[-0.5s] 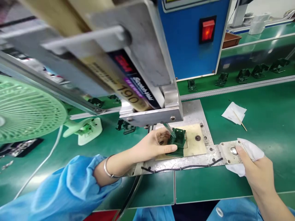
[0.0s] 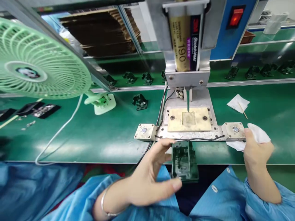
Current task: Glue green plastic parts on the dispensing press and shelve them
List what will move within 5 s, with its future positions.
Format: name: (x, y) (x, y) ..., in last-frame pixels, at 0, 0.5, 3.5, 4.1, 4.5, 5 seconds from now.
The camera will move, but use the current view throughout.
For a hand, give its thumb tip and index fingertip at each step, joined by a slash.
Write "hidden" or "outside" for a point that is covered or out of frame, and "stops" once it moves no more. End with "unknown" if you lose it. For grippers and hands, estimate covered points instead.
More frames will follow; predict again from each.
green plastic part: (185, 162) (198, 194) hidden hidden hidden hidden
green plastic part: hidden hidden hidden (182, 128) (188, 115) (188, 115)
white wiping cloth: (256, 134) outside (250, 136) (250, 135) (251, 135) (245, 132)
left hand: (180, 179)/(181, 146) outside/(177, 194) unknown
right hand: (244, 130)/(247, 129) (204, 218)/outside (242, 132)/(239, 131) (244, 132)/(241, 128) (244, 132)/(242, 128) (235, 129)/(233, 127)

